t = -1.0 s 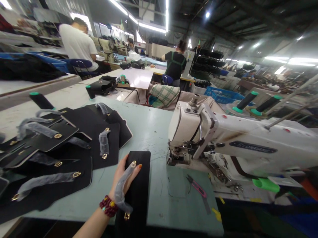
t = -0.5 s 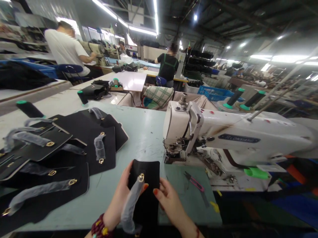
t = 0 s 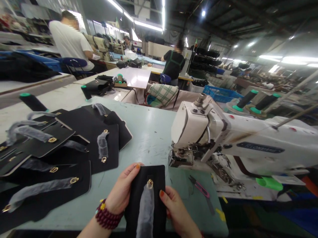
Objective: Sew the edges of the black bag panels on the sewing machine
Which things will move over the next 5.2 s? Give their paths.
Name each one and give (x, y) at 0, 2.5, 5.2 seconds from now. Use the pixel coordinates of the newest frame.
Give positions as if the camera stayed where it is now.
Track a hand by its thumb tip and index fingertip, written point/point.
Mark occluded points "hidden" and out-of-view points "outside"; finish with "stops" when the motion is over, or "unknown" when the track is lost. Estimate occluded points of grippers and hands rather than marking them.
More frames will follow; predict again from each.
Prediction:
black bag panel with wrapped handle: (147, 202) (127, 188) (151, 162)
left hand: (142, 166)/(144, 166) (118, 161)/(128, 161) unknown
right hand: (159, 192)/(153, 193) (152, 182)/(153, 172) (171, 170)/(168, 163)

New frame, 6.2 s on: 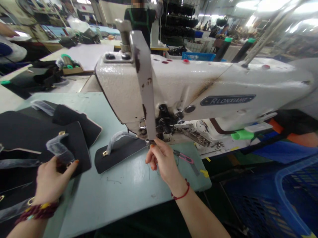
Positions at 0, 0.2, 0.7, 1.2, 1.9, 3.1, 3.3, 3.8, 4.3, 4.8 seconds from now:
black bag panel with wrapped handle: (67, 149) (67, 149) (67, 149) (66, 151) (49, 165) (115, 146) (126, 137) (124, 134) (124, 137) (125, 137)
left hand: (78, 160)/(68, 163) (77, 160)/(70, 160) (75, 161)/(71, 159) (75, 158)/(67, 162) (53, 172)/(50, 171) (113, 154)/(119, 149) (124, 136)/(127, 136) (128, 128)/(131, 128) (125, 132)/(128, 129) (141, 142)/(138, 156)
right hand: (151, 144)/(147, 143) (156, 142)/(153, 138) (160, 131)/(161, 139) (159, 131)/(161, 141) (125, 176)/(121, 174) (140, 167)/(143, 177) (144, 151)/(143, 163) (146, 143)/(143, 153) (147, 143)/(142, 154) (147, 143)/(144, 152)

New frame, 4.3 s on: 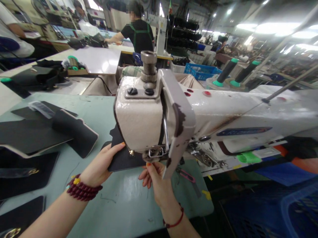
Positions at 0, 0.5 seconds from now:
left hand: (126, 146)/(129, 142) (143, 158)/(138, 174)

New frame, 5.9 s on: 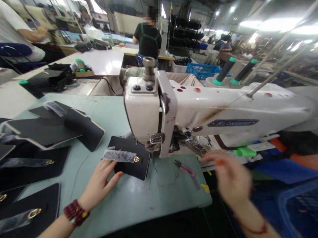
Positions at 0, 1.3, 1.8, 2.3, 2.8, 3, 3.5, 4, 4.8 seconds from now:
black bag panel with wrapped handle: hidden hidden (118, 142) (118, 142) (127, 134) (107, 123) (88, 127) (82, 134) (82, 134)
black bag panel with wrapped handle: (127, 158) (120, 167) (119, 170) (126, 168) (126, 168) (126, 168) (126, 168) (126, 168) (118, 167)
pink thread snips: (185, 169) (185, 169) (185, 169) (186, 169) (187, 170) (154, 170) (141, 157) (179, 167) (180, 175)
left hand: (118, 175)/(122, 159) (133, 165)/(140, 148) (136, 167)/(139, 148) (119, 193)/(127, 182) (124, 127)/(122, 129) (92, 123)/(92, 125) (58, 132)/(58, 132) (120, 151)/(128, 145) (135, 164)/(139, 148)
right hand: (203, 160)/(197, 158) (150, 153)/(149, 167) (151, 153)/(148, 162) (174, 165)/(173, 164) (187, 172)/(184, 167) (154, 171)/(154, 166) (142, 160)/(143, 163) (181, 168)/(181, 163) (150, 164)/(147, 177)

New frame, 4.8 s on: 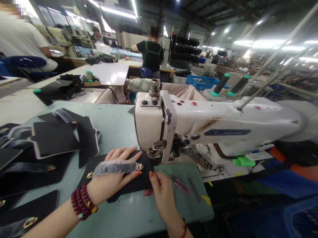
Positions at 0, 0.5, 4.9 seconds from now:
right hand: (151, 171)/(148, 185) (152, 166)/(149, 181) (153, 164)/(150, 171)

